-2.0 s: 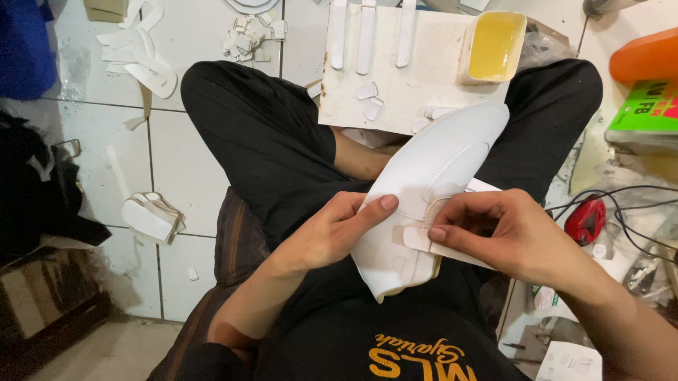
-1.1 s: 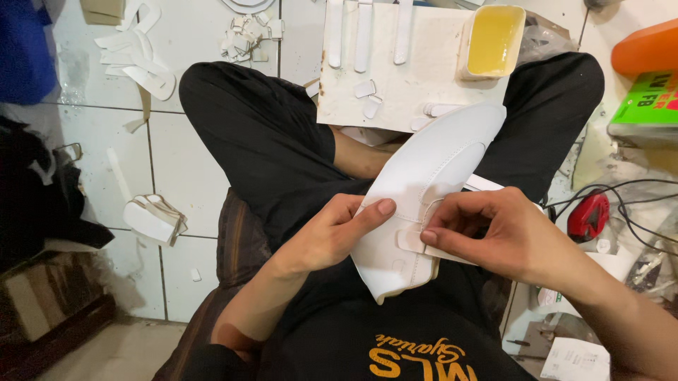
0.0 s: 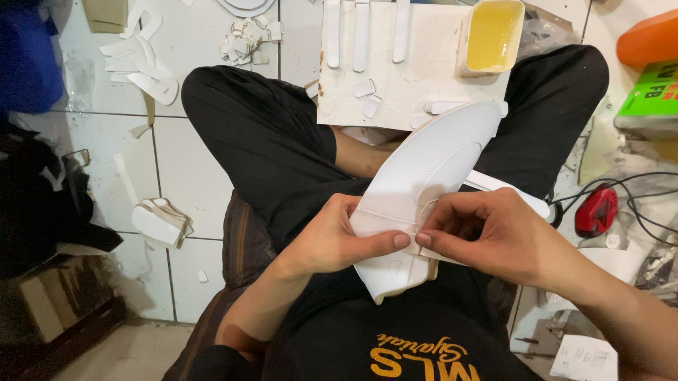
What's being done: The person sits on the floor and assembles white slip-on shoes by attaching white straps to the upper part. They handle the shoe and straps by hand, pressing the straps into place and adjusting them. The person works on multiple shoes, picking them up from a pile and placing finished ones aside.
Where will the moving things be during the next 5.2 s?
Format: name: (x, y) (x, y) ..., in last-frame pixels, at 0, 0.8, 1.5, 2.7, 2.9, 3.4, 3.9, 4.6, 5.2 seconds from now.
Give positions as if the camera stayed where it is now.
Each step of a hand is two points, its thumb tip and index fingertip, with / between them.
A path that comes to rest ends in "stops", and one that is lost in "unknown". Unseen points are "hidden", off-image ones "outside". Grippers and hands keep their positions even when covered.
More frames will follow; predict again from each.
white shoe upper: (420, 196) (410, 192) (399, 163) (426, 184) (436, 200) (417, 225) (409, 228) (396, 232) (394, 229)
white shoe strap: (438, 251) (445, 246) (443, 215) (479, 214) (486, 215) (444, 239) (444, 242) (425, 247) (417, 235)
left hand: (406, 247)/(412, 236) (397, 251)/(400, 238) (391, 242)/(388, 188) (325, 150)/(425, 167) (416, 208)/(436, 192) (399, 221)/(423, 220) (396, 244)/(420, 240) (391, 263)/(409, 242) (397, 253)/(400, 232)
right hand: (420, 246)/(433, 256) (430, 255)/(431, 249) (462, 223)/(460, 204) (499, 217)/(454, 194) (504, 224)/(517, 184) (447, 254)/(458, 248) (452, 255)/(454, 253) (448, 270)/(431, 258) (438, 267)/(420, 242)

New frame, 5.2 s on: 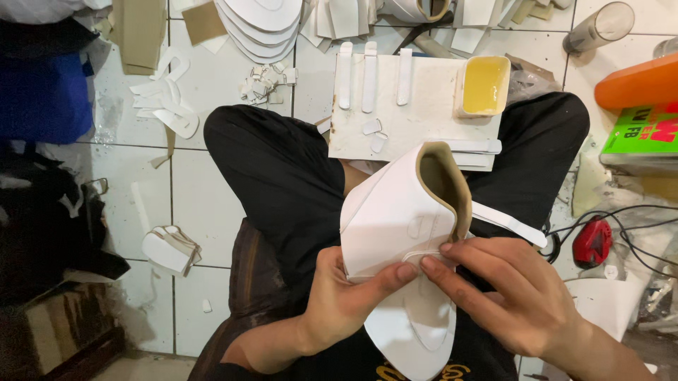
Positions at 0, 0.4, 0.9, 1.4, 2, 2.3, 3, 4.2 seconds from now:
white shoe upper: (408, 254) (412, 228) (412, 197) (410, 210) (419, 217) (414, 219) (449, 223) (447, 217)
white shoe strap: (428, 259) (421, 211) (411, 186) (408, 194) (408, 204) (408, 231) (459, 211) (465, 211)
left hand: (411, 276)/(412, 257) (376, 210)/(381, 189) (377, 187)/(388, 164) (377, 186)/(386, 163) (386, 186)/(398, 162) (378, 225)/(380, 191) (428, 212)/(425, 196) (441, 221)/(435, 199)
right hand: (449, 287)/(432, 264) (520, 260)/(557, 161) (443, 191)/(430, 172) (446, 199)/(432, 183) (443, 205)/(438, 195) (442, 241)/(442, 211) (488, 211)/(473, 189) (497, 193)/(474, 170)

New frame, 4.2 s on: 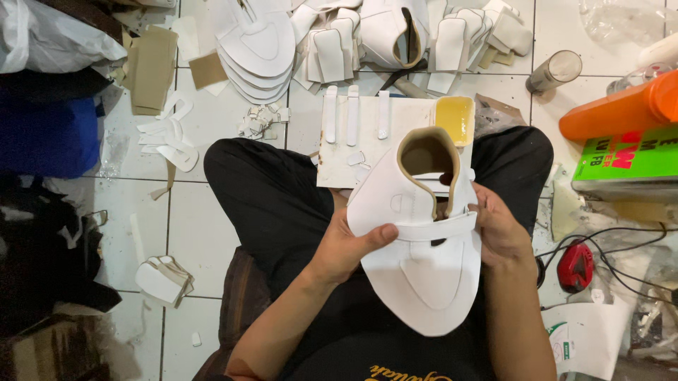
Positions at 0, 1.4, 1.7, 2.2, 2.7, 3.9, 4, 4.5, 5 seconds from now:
white shoe upper: (418, 235) (427, 240) (423, 246) (423, 247) (424, 243) (379, 210) (377, 210) (391, 212) (390, 199)
white shoe strap: (434, 229) (439, 235) (437, 246) (432, 244) (437, 228) (422, 229) (422, 228) (401, 206) (402, 192)
left hand: (410, 236)/(406, 218) (405, 248)/(405, 219) (401, 240)/(399, 216) (402, 244)/(400, 214) (411, 234)/(407, 208) (410, 255)/(409, 236) (410, 254)/(407, 232) (368, 219)/(361, 189) (380, 209)/(384, 185)
right hand: (461, 212)/(443, 193) (475, 219)/(456, 196) (478, 233)/(456, 215) (475, 232)/(456, 206) (471, 214)/(446, 202) (422, 254)/(429, 240) (423, 252)/(427, 240) (457, 231)/(503, 159) (398, 224)/(442, 170)

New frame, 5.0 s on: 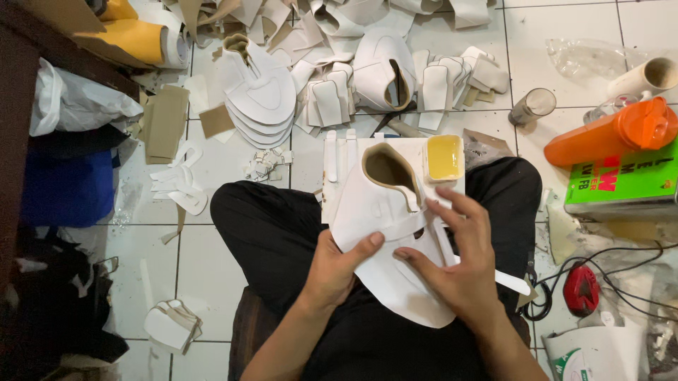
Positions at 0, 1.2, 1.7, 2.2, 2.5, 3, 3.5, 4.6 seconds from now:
white shoe upper: (390, 235) (383, 258) (402, 262) (434, 250) (429, 250) (432, 252) (423, 258) (407, 266)
white shoe strap: (400, 228) (379, 245) (397, 248) (408, 243) (397, 255) (403, 269) (389, 264) (419, 253)
left hand: (381, 244)/(384, 222) (346, 236)/(358, 210) (361, 237)/(380, 218) (367, 230)/(335, 205) (425, 279)/(381, 212) (417, 283)/(397, 262) (407, 269)/(394, 269) (367, 243)/(385, 231)
right hand: (399, 257)/(434, 208) (426, 228)/(406, 221) (438, 247)/(422, 231) (431, 257)/(450, 249) (430, 265)/(439, 232) (439, 275)/(444, 240) (429, 265)/(436, 234) (454, 250)/(431, 225)

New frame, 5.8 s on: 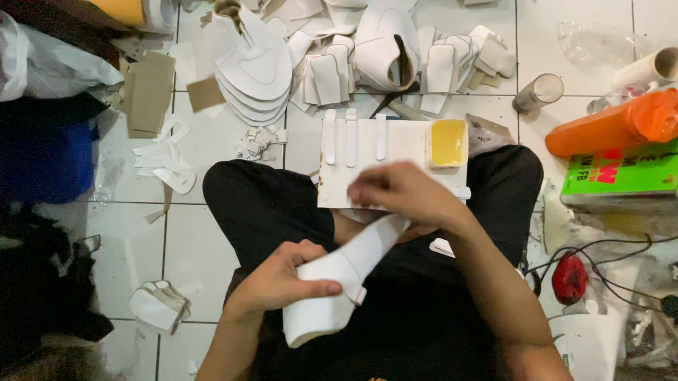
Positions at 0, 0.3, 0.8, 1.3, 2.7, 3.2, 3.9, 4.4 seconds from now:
white shoe upper: (339, 280) (309, 256) (328, 224) (362, 246) (388, 244) (396, 247) stops
white shoe strap: (358, 293) (321, 271) (342, 213) (381, 237) (406, 269) (415, 277) (416, 283) (417, 283)
white shoe strap: (380, 137) (382, 136) (418, 172) (447, 243) (425, 305) (421, 309) stops
left hand: (339, 296)/(321, 291) (267, 274)/(283, 246) (308, 241)/(317, 229) (363, 270)/(369, 242) (387, 313)/(395, 292) (391, 323)/(403, 299) stops
right hand: (355, 202)/(350, 203) (377, 139)/(398, 127) (416, 190)/(420, 166) (448, 268)/(437, 263) (425, 331)/(423, 307) stops

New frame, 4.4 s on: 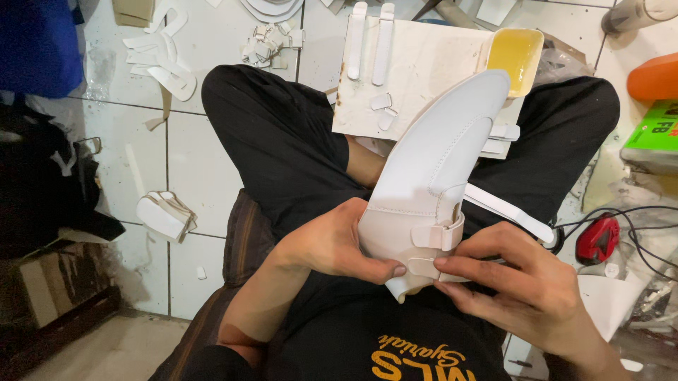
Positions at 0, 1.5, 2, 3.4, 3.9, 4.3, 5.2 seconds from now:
white shoe upper: (427, 188) (413, 181) (405, 176) (345, 176) (426, 219) (425, 229) (406, 252)
white shoe strap: (441, 235) (433, 221) (430, 207) (385, 201) (437, 242) (452, 247) (440, 267)
white shoe strap: (442, 270) (444, 254) (449, 236) (451, 220) (487, 248) (489, 239) (454, 229)
left hand: (402, 279)/(418, 255) (407, 267)/(427, 216) (412, 251)/(418, 201) (425, 207)/(419, 184) (365, 241)/(424, 206) (417, 194)/(446, 186) (415, 215)/(437, 194)
right hand: (443, 291)/(440, 268) (453, 276)/(453, 251) (457, 258)/(452, 232) (455, 244)/(472, 182) (511, 258)/(512, 267) (495, 252)/(512, 253) (469, 255)/(468, 240)

